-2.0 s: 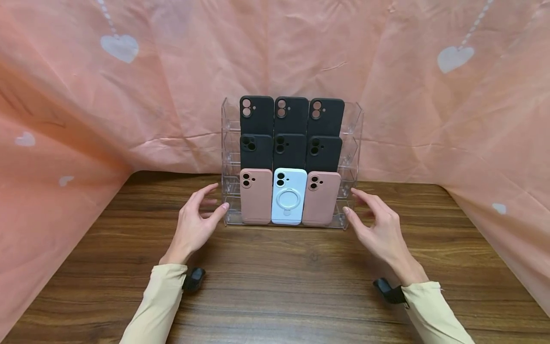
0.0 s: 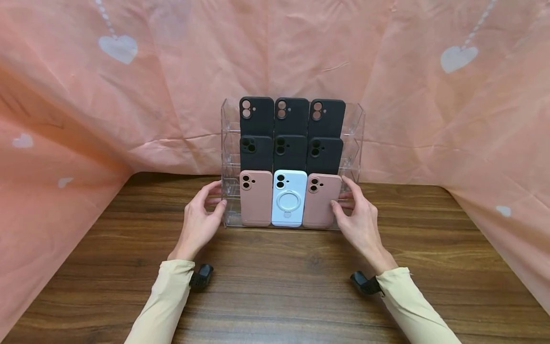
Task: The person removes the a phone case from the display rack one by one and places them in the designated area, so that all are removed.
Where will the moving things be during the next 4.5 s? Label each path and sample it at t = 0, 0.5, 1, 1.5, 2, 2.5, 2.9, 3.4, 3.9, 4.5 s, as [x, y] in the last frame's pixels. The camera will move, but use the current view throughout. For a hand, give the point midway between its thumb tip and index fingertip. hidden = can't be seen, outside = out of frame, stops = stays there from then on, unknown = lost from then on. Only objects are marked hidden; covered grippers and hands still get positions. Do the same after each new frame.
pink phone case: [321, 201] [322, 201] [323, 198] [330, 189] [322, 200] [307, 215] [297, 226] [286, 239] [276, 246] [266, 251]
right hand: [342, 190] [342, 191] [343, 189] [354, 183] [349, 191] [333, 202] [321, 210] [309, 220] [296, 227] [285, 230]

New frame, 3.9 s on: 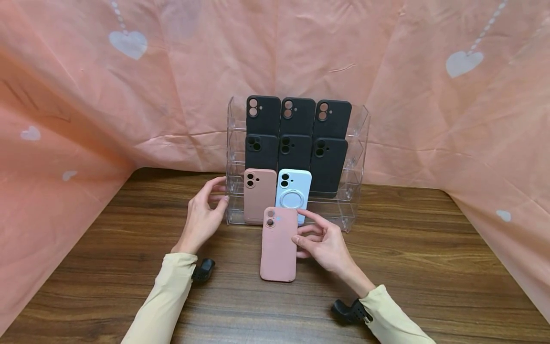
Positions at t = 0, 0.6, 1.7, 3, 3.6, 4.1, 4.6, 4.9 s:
pink phone case: [279, 245] [269, 249] [257, 258] stops
right hand: [299, 226] [288, 228] [273, 245] [286, 232] [314, 198] [317, 191] stops

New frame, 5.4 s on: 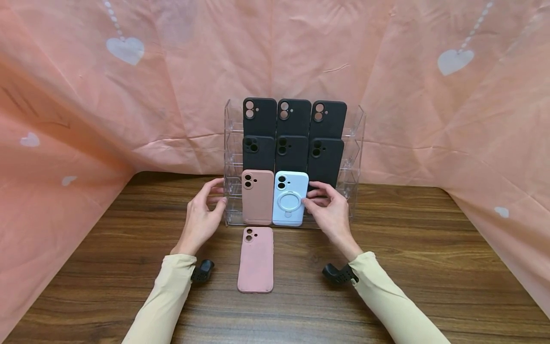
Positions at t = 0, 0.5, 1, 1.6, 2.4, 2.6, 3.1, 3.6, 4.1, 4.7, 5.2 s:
light blue phone case with ring: [290, 199] [290, 198] [291, 196] [296, 195] [301, 195] [302, 198] [303, 208] [300, 218] [300, 230] [300, 245] [297, 252]
right hand: [311, 192] [310, 192] [312, 190] [316, 188] [324, 188] [325, 191] [327, 199] [323, 207] [323, 216] [321, 228] [317, 235]

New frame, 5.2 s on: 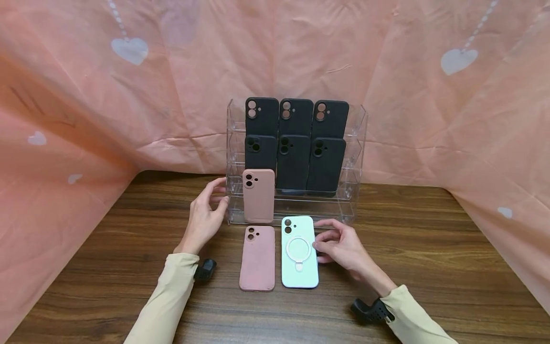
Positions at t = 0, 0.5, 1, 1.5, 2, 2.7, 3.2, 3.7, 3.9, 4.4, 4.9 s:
right hand: [319, 234] [314, 239] [311, 242] [310, 247] [310, 238] [304, 210] [293, 200] [287, 195] [284, 193] [280, 191] [277, 192]

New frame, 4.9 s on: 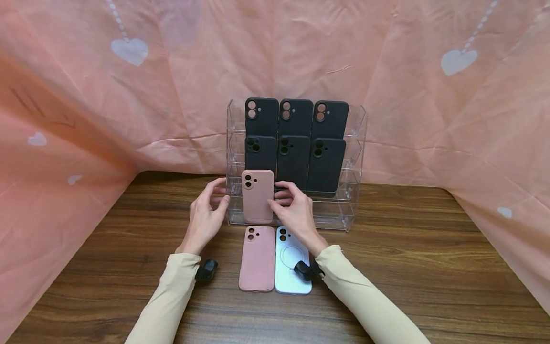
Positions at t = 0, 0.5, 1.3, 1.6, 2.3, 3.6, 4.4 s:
pink phone case: [258, 197] [258, 197] [270, 189] [275, 189] [289, 195] [311, 219] [326, 241]
right hand: [277, 192] [277, 194] [288, 191] [295, 190] [310, 196] [333, 213] [349, 229]

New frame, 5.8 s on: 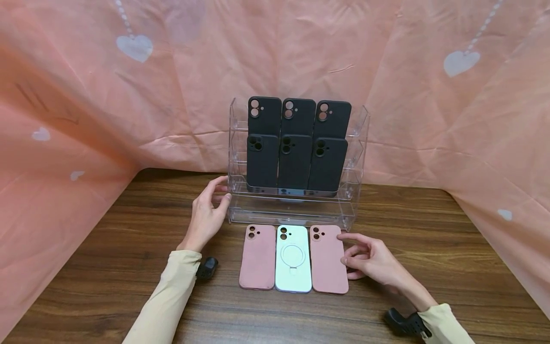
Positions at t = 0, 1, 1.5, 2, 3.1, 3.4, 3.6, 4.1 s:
right hand: [344, 249] [341, 251] [351, 224] [358, 197] [354, 161] [349, 159] stops

